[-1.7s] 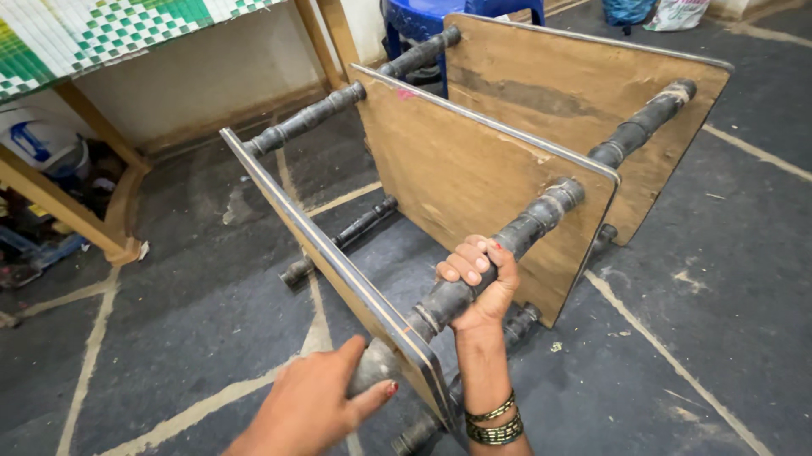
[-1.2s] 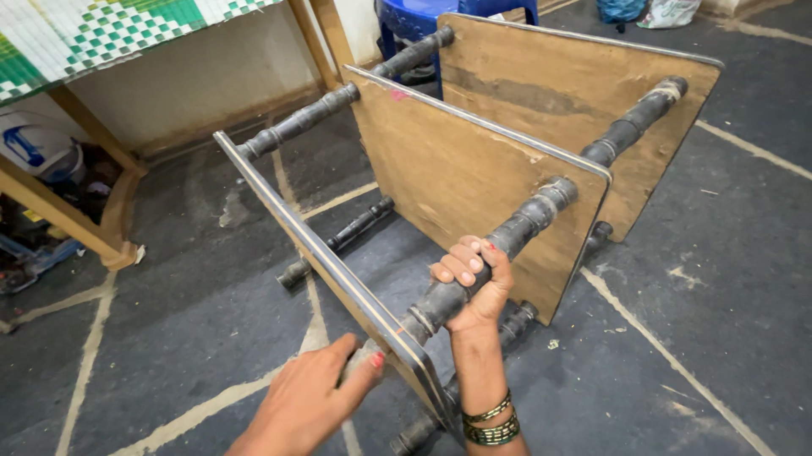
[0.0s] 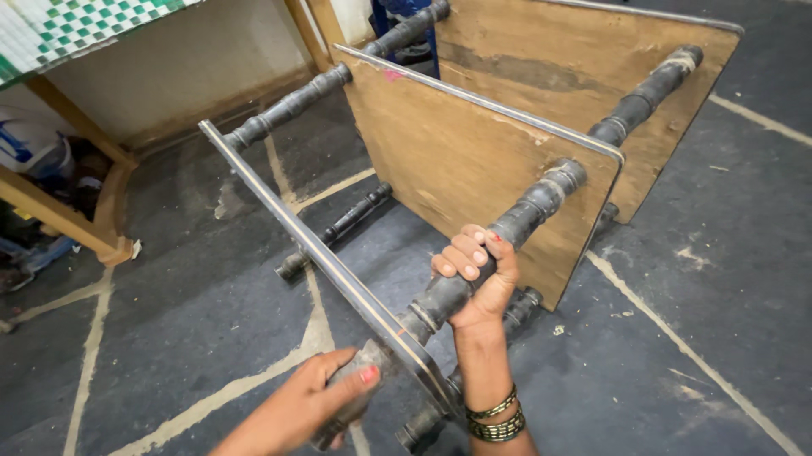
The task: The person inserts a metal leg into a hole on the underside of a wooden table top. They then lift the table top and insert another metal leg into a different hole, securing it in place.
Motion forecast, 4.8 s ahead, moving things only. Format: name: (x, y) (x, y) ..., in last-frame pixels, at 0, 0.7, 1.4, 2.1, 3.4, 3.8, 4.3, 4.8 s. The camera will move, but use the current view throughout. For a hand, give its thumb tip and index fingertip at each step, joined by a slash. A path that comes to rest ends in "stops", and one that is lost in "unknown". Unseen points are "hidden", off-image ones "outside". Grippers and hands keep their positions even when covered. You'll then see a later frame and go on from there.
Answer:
short grey table leg with screw: (354, 384) (351, 366) (358, 367) (352, 367) (351, 371) (334, 374) (395, 314) (347, 388)
left hand: (375, 374)/(368, 391) (360, 402)/(332, 362) (376, 422)/(339, 357) (374, 399)/(332, 352) (377, 387)/(338, 367) (375, 369)/(321, 365) (428, 310)/(405, 285) (305, 396)/(299, 384)
right hand: (495, 240)/(486, 242) (487, 228)/(479, 235) (490, 232)/(483, 236) (493, 234)/(485, 240) (499, 256)/(466, 236) (580, 386)/(595, 362) outside/(616, 441) (581, 403)/(575, 387)

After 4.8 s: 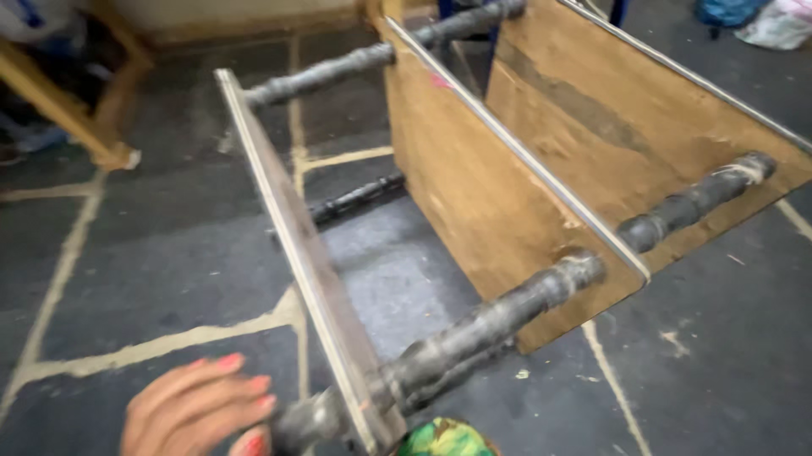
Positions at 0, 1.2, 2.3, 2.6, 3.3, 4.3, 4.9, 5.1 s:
short grey table leg with screw: (302, 423) outside (303, 422) (300, 421) (298, 410) (302, 412) (305, 420) (308, 416)
left hand: (258, 420)/(255, 408) outside (328, 440)/(295, 396) (323, 445)/(292, 396) (322, 432)/(305, 391) (317, 418)/(322, 403) (328, 436)/(302, 386) (327, 412)/(322, 410)
right hand: outside/(531, 439) (503, 372)/(496, 380) (445, 354)/(424, 317) (450, 352)/(428, 322) (447, 350)/(429, 315) (442, 365)/(420, 329) (444, 365)/(425, 324) (446, 361)/(426, 323)

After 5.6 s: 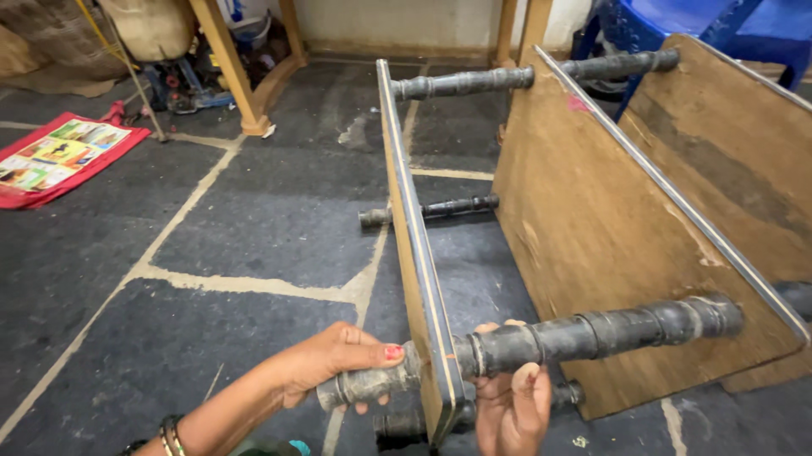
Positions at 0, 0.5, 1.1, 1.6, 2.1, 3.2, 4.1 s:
short grey table leg with screw: (369, 380) (387, 367) (344, 347) (425, 404) (413, 393) (397, 375) (366, 379)
left hand: (399, 350)/(396, 380) (412, 393)/(390, 342) (345, 374)/(347, 332) (423, 435)/(458, 381) (407, 431)/(446, 381) (410, 424)/(438, 364) (385, 400)/(372, 362)
right hand: (535, 368)/(515, 325) (533, 367)/(516, 327) (508, 368)/(516, 330) (506, 363)/(513, 324) (509, 367)/(517, 324) (504, 376)/(514, 327) (508, 368)/(518, 324)

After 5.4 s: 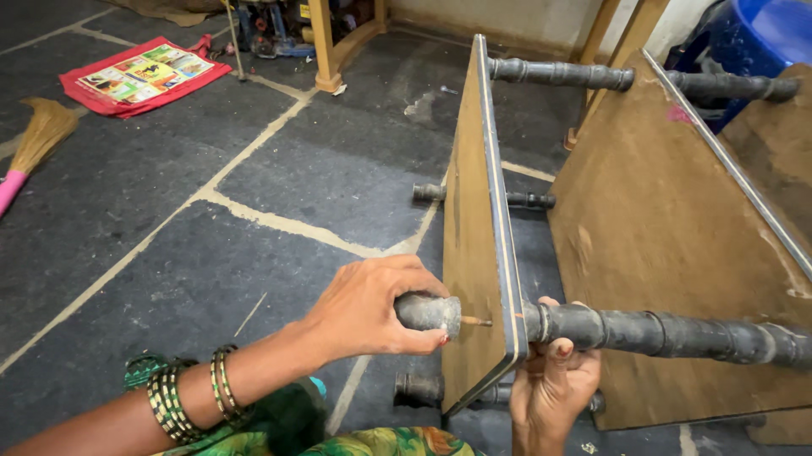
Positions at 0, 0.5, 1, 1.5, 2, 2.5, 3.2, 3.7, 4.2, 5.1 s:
short grey table leg with screw: (426, 313) (429, 315) (425, 309) (413, 312) (409, 314) (418, 308) (429, 313) (417, 311) (423, 311) (441, 312)
left hand: (437, 338)/(437, 304) (438, 342)/(438, 306) (437, 336)/(439, 304) (424, 329)/(432, 310) (425, 340)/(433, 309) (436, 336)/(442, 294) (437, 337)/(434, 304) (421, 331)/(424, 302) (429, 334)/(432, 301) (454, 333)/(456, 298)
right hand: (566, 347)/(575, 310) (561, 347)/(570, 311) (559, 346)/(571, 313) (552, 346)/(568, 311) (550, 352)/(560, 312) (552, 351)/(562, 313) (571, 351)/(571, 309) stops

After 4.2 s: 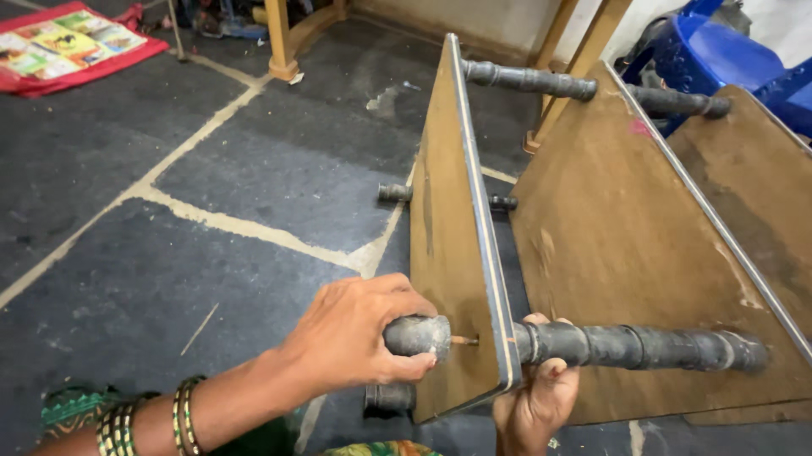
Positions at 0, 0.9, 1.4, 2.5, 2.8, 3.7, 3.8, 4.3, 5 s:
short grey table leg with screw: (416, 337) (435, 338) (433, 336) (457, 328) (457, 323) (465, 343) (450, 342) (457, 345) (433, 329)
left hand: (425, 362)/(424, 325) (450, 360)/(449, 322) (449, 362)/(453, 312) (429, 350)/(509, 334) (425, 344)/(510, 331) (448, 352)/(495, 295) (443, 370)/(475, 292) (461, 381)/(491, 246) (454, 365)/(473, 249)
right hand: (558, 368)/(556, 322) (554, 368)/(549, 323) (545, 369)/(546, 325) (542, 368)/(545, 322) (534, 367)/(539, 323) (531, 360)/(538, 325) (530, 357)/(537, 324) (539, 372)/(560, 350) (405, 365)/(407, 335)

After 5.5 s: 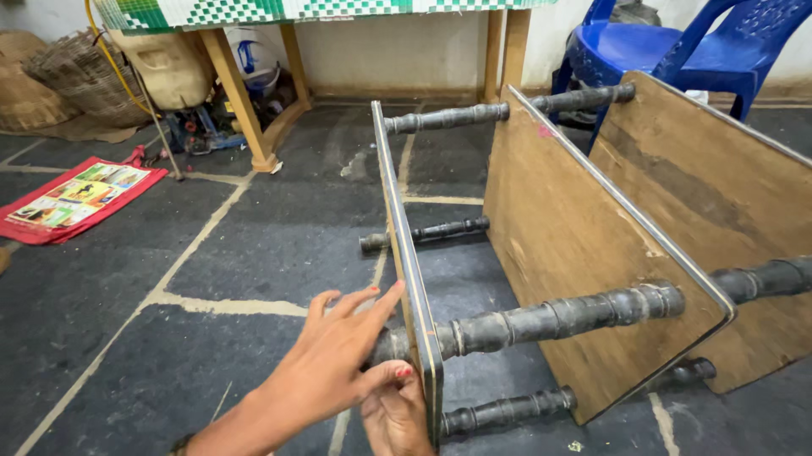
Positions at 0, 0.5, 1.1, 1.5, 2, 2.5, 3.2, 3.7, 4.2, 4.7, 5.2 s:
short grey table leg with screw: (384, 346) (371, 348) (370, 352) (368, 355) (367, 355) (369, 356) (358, 354) (354, 354) (360, 353) stops
left hand: (402, 371)/(396, 284) (367, 377)/(363, 325) (362, 328)/(368, 340) (356, 390)/(352, 331) (364, 362)/(360, 342) (369, 389)/(355, 329) (358, 346)/(350, 364) (312, 298)/(350, 359) (340, 328)/(344, 376) (327, 309)/(345, 374) (341, 325)/(337, 356)
right hand: (380, 387)/(399, 337) (394, 364)/(391, 338) (392, 366)/(375, 331) (391, 365)/(386, 331) (382, 375)/(382, 333) (391, 369)/(391, 343) (359, 407)/(346, 407) (324, 403)/(297, 379) (348, 397)/(365, 377) (358, 384)/(353, 340) (372, 370)/(379, 336)

